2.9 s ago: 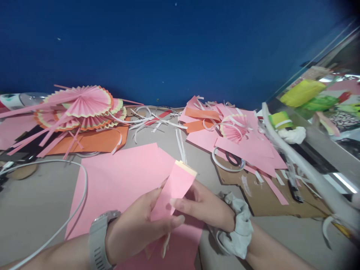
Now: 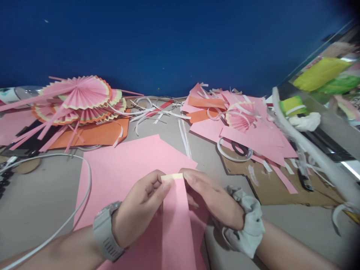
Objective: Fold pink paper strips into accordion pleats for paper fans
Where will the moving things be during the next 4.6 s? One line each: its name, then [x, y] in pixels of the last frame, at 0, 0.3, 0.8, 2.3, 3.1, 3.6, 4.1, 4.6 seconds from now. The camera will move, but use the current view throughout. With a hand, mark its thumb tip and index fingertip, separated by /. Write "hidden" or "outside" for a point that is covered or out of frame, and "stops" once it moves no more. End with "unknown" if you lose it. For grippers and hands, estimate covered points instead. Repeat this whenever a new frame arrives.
folded pink paper strip with yellow ends: [177, 224] [179, 218] [172, 208] [182, 184] [185, 189] [182, 193] stops
left hand: [171, 181]/[166, 194] [165, 179]/[165, 188] [162, 175]/[159, 190] [181, 217]/[186, 236] [187, 216]/[181, 228] [184, 209]/[179, 240] [187, 202]/[186, 216] [183, 197]/[195, 219]
right hand: [181, 178]/[188, 197] [173, 188]/[183, 202] [171, 189]/[185, 200] [187, 177]/[178, 191] [195, 193]/[171, 165] [186, 183]/[176, 182] [184, 178]/[172, 176] [187, 162]/[180, 176]

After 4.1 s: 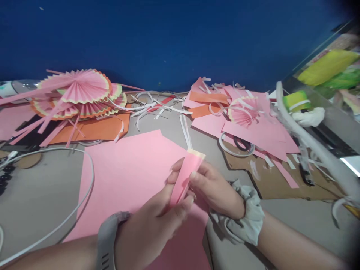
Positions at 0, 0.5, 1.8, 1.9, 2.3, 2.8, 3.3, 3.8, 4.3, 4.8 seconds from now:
folded pink paper strip with yellow ends: [182, 187] [183, 187] [176, 187] [176, 188] [176, 188] [176, 216] [180, 226] [180, 207] [166, 181] [166, 159]
left hand: [190, 195]/[189, 209] [185, 191]/[197, 212] [179, 179]/[179, 175] [178, 179]/[177, 172] [181, 182]/[189, 195] [175, 178]/[175, 195] [173, 184]/[162, 199] [173, 180]/[163, 193] [162, 168]/[159, 180] [173, 179]/[170, 182]
right hand: [188, 171]/[175, 170] [190, 156]/[183, 170] [187, 161]/[179, 170] [181, 166]/[181, 179] [185, 166]/[187, 188] [179, 178]/[180, 193] [178, 182]/[188, 193] [178, 176]/[191, 189] [173, 189]/[184, 200] [178, 182]/[192, 191]

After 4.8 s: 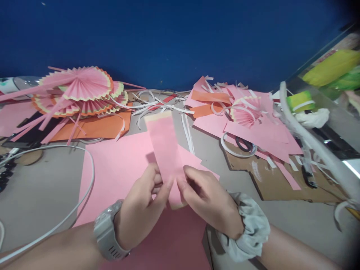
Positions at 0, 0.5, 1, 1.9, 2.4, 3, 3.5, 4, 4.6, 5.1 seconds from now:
folded pink paper strip with yellow ends: [167, 158] [166, 153] [157, 162] [183, 194] [184, 196] [185, 193] [177, 192] [174, 190] [175, 191] [176, 194]
left hand: [174, 178]/[171, 181] [175, 187]/[168, 195] [164, 167]/[167, 166] [193, 208]/[190, 211] [188, 204]/[184, 220] [189, 199]/[193, 223] [182, 192]/[185, 213] [182, 188]/[183, 209] [177, 190]/[179, 209] [180, 192]/[178, 211]
right hand: [179, 182]/[193, 191] [180, 180]/[192, 191] [173, 204]/[192, 213] [195, 179]/[174, 165] [181, 180]/[183, 184] [195, 165]/[179, 178] [183, 166]/[171, 178] [181, 167]/[167, 177] [181, 170]/[174, 181] [179, 172]/[185, 184]

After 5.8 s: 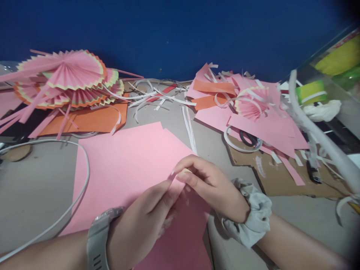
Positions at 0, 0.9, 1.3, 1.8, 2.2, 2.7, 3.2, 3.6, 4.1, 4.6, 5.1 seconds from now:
folded pink paper strip with yellow ends: [175, 189] [176, 189] [175, 191] [176, 190] [175, 192] [175, 190] [174, 195] [163, 218] [162, 223] [168, 226] [174, 197]
left hand: [180, 182]/[181, 205] [178, 188]/[179, 207] [179, 186]/[176, 208] [177, 184]/[177, 203] [180, 185]/[178, 204] [180, 184]/[179, 202] [178, 184]/[178, 200] [180, 181]/[184, 202] [182, 180]/[186, 207] [192, 193]/[196, 210] [187, 189]/[185, 219]
right hand: [179, 172]/[175, 175] [180, 170]/[186, 174] [180, 175]/[186, 177] [182, 169]/[187, 175] [183, 172]/[189, 176] [181, 172]/[185, 178] [182, 173]/[186, 179] [180, 169]/[183, 180] [177, 172]/[191, 186] [174, 177]/[191, 190] [187, 163]/[196, 179]

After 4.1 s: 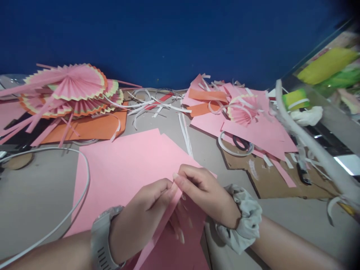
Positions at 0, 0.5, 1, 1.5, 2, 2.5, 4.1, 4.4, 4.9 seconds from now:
folded pink paper strip with yellow ends: [160, 227] [166, 229] [171, 201] [174, 196] [174, 195] [171, 186] [178, 186] [184, 182] [184, 181]
left hand: [178, 185]/[183, 210] [188, 196]/[192, 213] [183, 193]/[182, 223] [182, 190]/[184, 213] [177, 192]/[183, 214] [172, 188]/[176, 211] [183, 197]/[184, 228] [182, 197]/[182, 229] [174, 198]/[178, 222]
right hand: [174, 177]/[188, 190] [171, 182]/[188, 194] [183, 168]/[192, 184] [187, 166]/[193, 181] [187, 165]/[193, 181] [174, 180]/[178, 198] [175, 181]/[194, 200] [186, 165]/[199, 185] [187, 162]/[197, 182]

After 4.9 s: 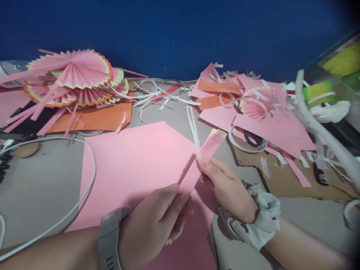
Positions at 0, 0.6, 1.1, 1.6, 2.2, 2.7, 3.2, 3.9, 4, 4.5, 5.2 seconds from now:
folded pink paper strip with yellow ends: [193, 175] [192, 168] [194, 160] [198, 158] [196, 161] [206, 158] [203, 170] [202, 168] [205, 166] [203, 176] [185, 171]
left hand: [182, 193]/[186, 217] [187, 188]/[192, 210] [186, 186]/[191, 209] [191, 189]/[193, 211] [190, 192]/[194, 219] [189, 189]/[191, 209] [192, 199]/[193, 223] [192, 191]/[198, 207] [192, 190]/[200, 204] [203, 201]/[201, 200] [176, 167]/[182, 180]
right hand: [197, 156]/[207, 177] [184, 166]/[190, 197] [183, 171]/[193, 197] [184, 168]/[194, 192] [185, 167]/[192, 195] [182, 181]/[189, 203] [213, 141]/[217, 159] [226, 128]/[232, 148] [232, 126]/[237, 147] [221, 156]/[203, 172] [189, 162]/[185, 166]

